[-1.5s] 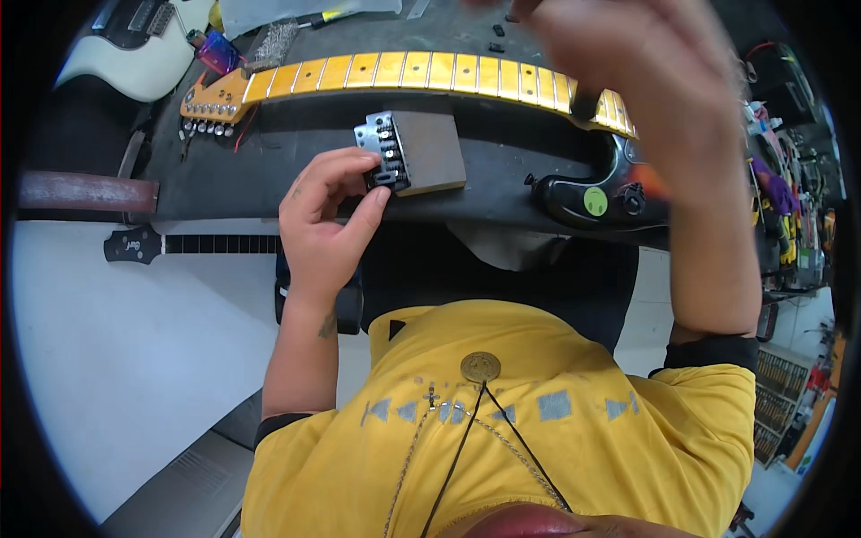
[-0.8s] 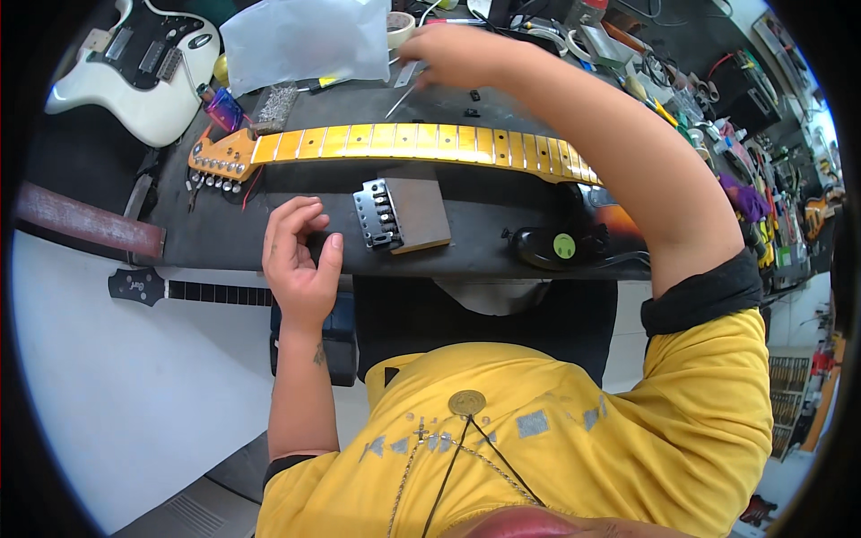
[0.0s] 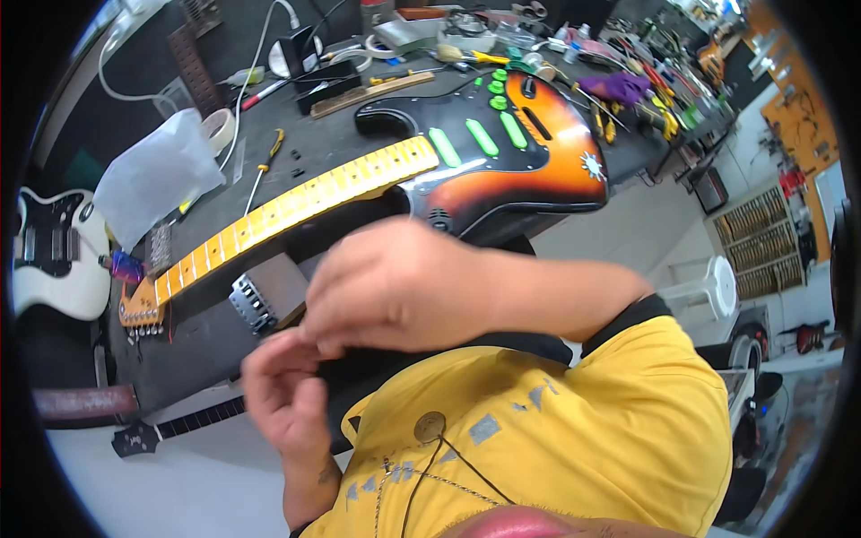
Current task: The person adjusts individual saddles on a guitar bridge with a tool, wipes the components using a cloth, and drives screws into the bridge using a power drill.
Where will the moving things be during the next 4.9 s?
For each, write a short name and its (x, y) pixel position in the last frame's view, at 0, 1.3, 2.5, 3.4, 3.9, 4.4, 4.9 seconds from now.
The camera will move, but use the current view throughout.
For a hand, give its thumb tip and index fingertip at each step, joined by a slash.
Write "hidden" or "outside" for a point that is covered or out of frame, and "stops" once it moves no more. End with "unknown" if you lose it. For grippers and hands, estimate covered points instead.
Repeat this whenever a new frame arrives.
purple cloth: (615, 87) (611, 234) (437, 333) (426, 324) (408, 311) (373, 11) (286, 108)
small black bridge saddle: hidden (424, 302) hidden hidden (372, 359) (276, 359) (234, 329)
left hand: (301, 376)/(281, 348) (422, 309)/(419, 279) (430, 331)/(431, 314) (421, 338)/(410, 322) (368, 366)/(349, 345) (285, 368)/(262, 354) (242, 342)/(226, 329)
right hand: (334, 332)/(326, 323) (609, 284)/(609, 242) (440, 317)/(440, 301) (432, 326)/(424, 306) (412, 269)/(413, 260) outside (263, 167)/(250, 165)

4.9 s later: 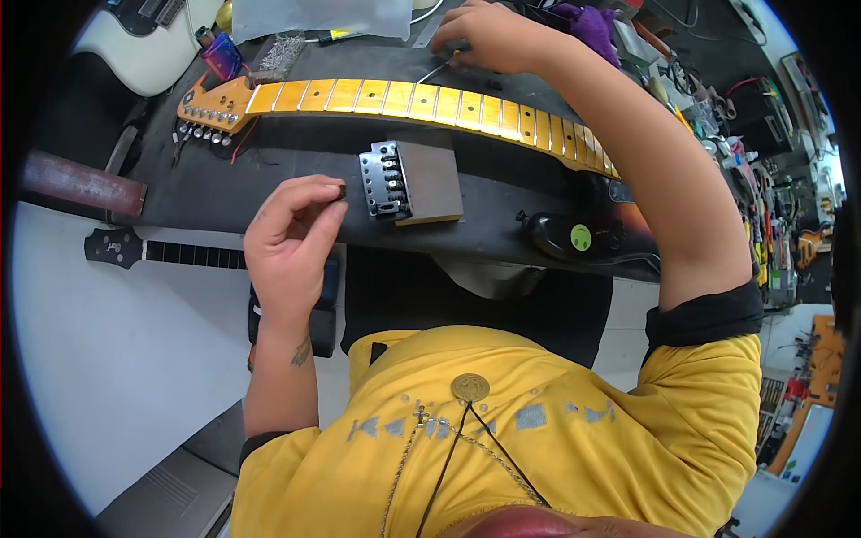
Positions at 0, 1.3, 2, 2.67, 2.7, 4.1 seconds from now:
yellow and black screwdriver: (451, 58) (473, 184) (471, 183) stops
small black bridge saddle: (340, 192) (381, 199) (383, 197) (384, 197) (385, 197) (367, 197)
left hand: (338, 211)/(333, 186) (359, 212)/(370, 200) (363, 208)/(371, 195) (357, 203)/(374, 196) (357, 203)/(374, 197) (338, 208)/(354, 197)
right hand: (461, 56)/(445, 44) (514, 191)/(497, 180) (511, 189)/(496, 180) (505, 188)/(493, 181) (505, 188)/(492, 181) (492, 191)/(483, 182)

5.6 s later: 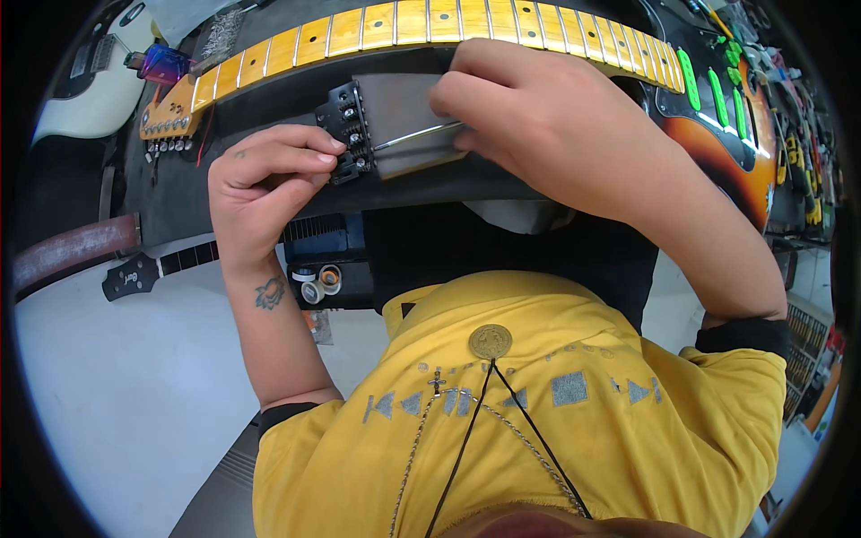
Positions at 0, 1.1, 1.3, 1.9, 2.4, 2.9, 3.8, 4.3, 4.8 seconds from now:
yellow and black screwdriver: (444, 126) (438, 128) (429, 129) (433, 128) (432, 80) outside outside stops
small black bridge saddle: (343, 156) (348, 153) (348, 154) (353, 153) (355, 154) (357, 147) (367, 154) hidden hidden
small black bridge saddle: outside outside outside outside outside outside outside (472, 152) (433, 168)
guitar tremolo bridge with metal block: (387, 126) (385, 127) (385, 126) (384, 127) (389, 128) (392, 121) (397, 123) (376, 110) (376, 110)
left hand: (315, 178)/(327, 159) (320, 176)/(329, 159) (320, 176)/(330, 159) (323, 178)/(331, 163) (330, 177)/(336, 162) (329, 169)/(335, 158) (371, 187)/(329, 79) (456, 219)/(424, 160) (415, 193)/(421, 156)
right hand: (478, 128)/(471, 108) (485, 132)/(481, 119) (487, 136)/(483, 123) (478, 137)/(475, 120) (486, 72)/(489, 58) outside outside (517, 169)/(512, 137) outside

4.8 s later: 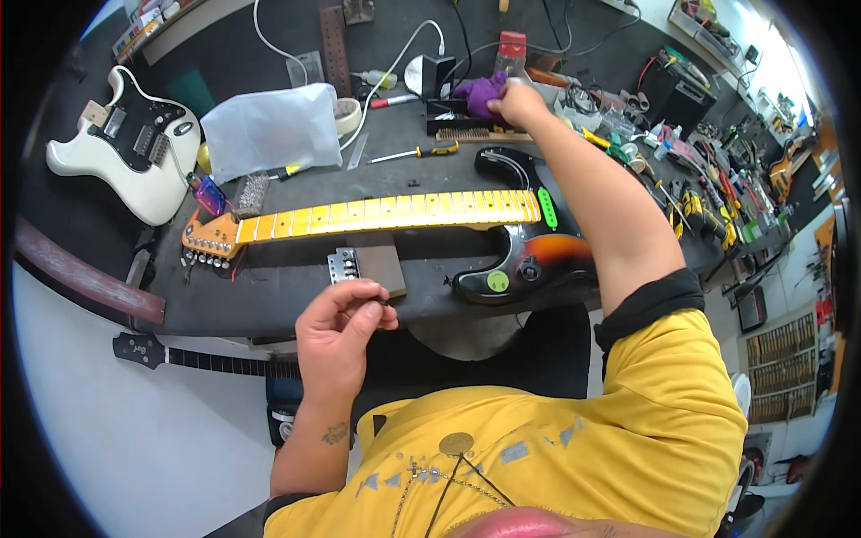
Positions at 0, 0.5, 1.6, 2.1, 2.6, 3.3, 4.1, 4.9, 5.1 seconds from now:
yellow and black screwdriver: (418, 152) (418, 152) (418, 152) (418, 152) (418, 152) (418, 152) (393, 156) (404, 258) (407, 256)
purple cloth: (484, 95) (474, 198) (481, 285) (503, 284) (493, 286) (434, 212) (352, 156) stops
small black bridge saddle: (381, 300) hidden hidden hidden hidden (373, 287) (297, 277) (340, 279) (335, 283)
guitar tremolo bridge with metal block: (365, 269) (365, 269) (365, 269) (365, 269) (365, 269) (365, 269) (365, 269) (353, 277) (347, 278)
left hand: (369, 307)/(371, 287) (396, 275)/(399, 257) (436, 310)/(432, 300) (427, 311)/(423, 302) (426, 305)/(429, 297) (366, 291)/(361, 275) (297, 284)/(291, 274) (327, 286)/(332, 277) (321, 292)/(328, 283)
right hand: (486, 106)/(499, 99) (464, 275)/(456, 239) (459, 306)/(446, 299) (452, 319)/(448, 287) (452, 323)/(457, 298) (439, 58)/(446, 64) (400, 153)/(398, 145) (419, 253)/(417, 249) (419, 258)/(416, 254)

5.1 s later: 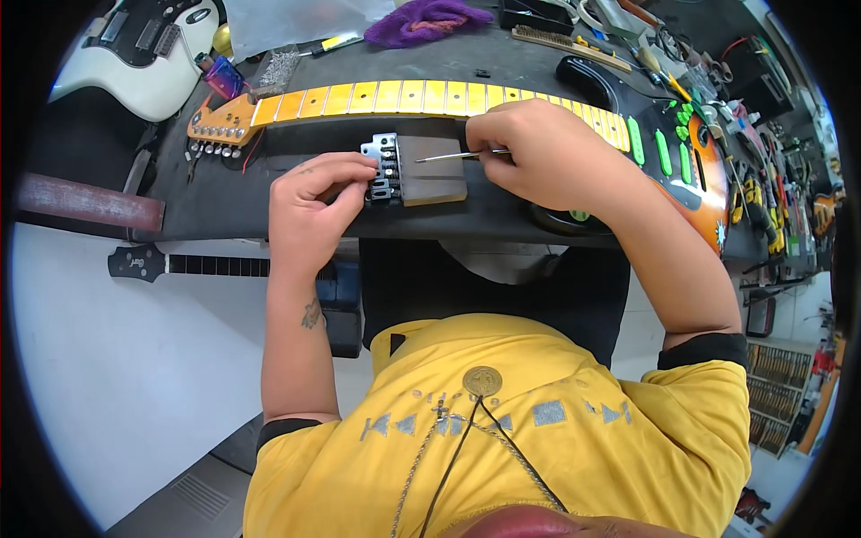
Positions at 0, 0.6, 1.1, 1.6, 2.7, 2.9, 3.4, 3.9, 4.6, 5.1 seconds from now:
yellow and black screwdriver: (474, 153) (459, 162) (447, 159) (447, 161) (436, 169) (439, 170) (434, 169) (507, 17) (474, 35) (487, 59)
small black bridge saddle: (381, 174) (373, 175) (373, 177) (371, 178) (372, 181) (374, 180) (375, 182) (394, 178) stops
left hand: (360, 184)/(371, 173) (352, 190)/(362, 175) (354, 196)/(359, 177) (349, 199)/(356, 180) (356, 194)/(363, 180) (356, 195)/(364, 180) (356, 197)/(364, 180) (375, 194)/(382, 176) (361, 179)/(370, 155) (359, 180)/(370, 160)
right hand: (493, 159)/(488, 153) (479, 167)/(474, 159) (475, 163)/(474, 157) (476, 160)/(473, 160) (472, 176)/(463, 165) (469, 175)/(460, 163) (466, 173)/(465, 165) (518, 29)/(520, 26) (477, 47)/(477, 39) (475, 62)/(468, 50)

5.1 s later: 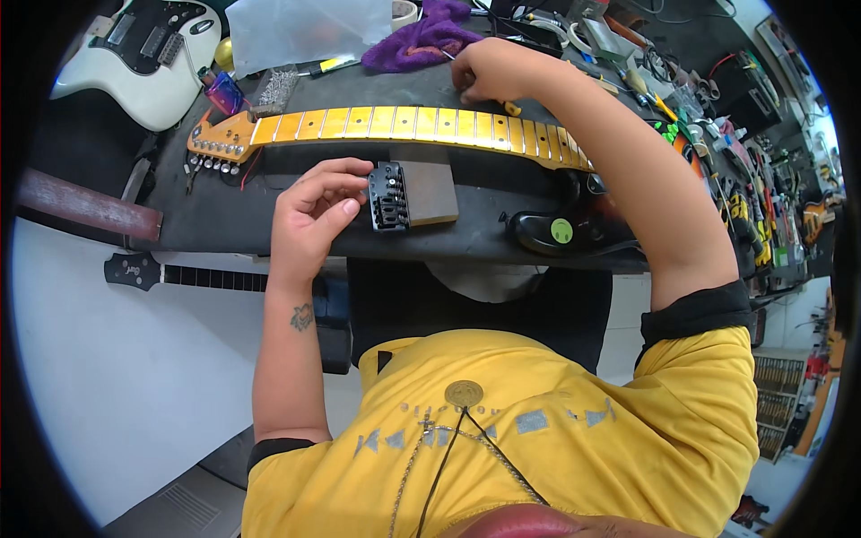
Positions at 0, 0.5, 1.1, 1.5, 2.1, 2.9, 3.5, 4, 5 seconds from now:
purple cloth: (420, 39) (420, 39) (396, 44) outside (505, 363) (485, 321) (491, 301) (484, 308) (497, 301)
small black bridge saddle: (467, 98) (379, 118) (308, 180) (296, 199) hidden hidden hidden hidden (457, 274)
left hand: (355, 201)/(365, 182) (357, 175)/(333, 131) (299, 190)/(297, 169) (293, 211)/(286, 192) (472, 307)/(476, 302) (474, 277)/(482, 260) (480, 274)/(483, 257) (477, 281)/(475, 267) (456, 296)/(446, 270)
right hand: (468, 86)/(462, 74) (390, 116)/(385, 109) (407, 53)/(415, 37) outside (520, 360)/(525, 292) (509, 294)/(518, 260) (506, 282)/(516, 252) (491, 300)/(491, 270) (514, 260)/(504, 255)

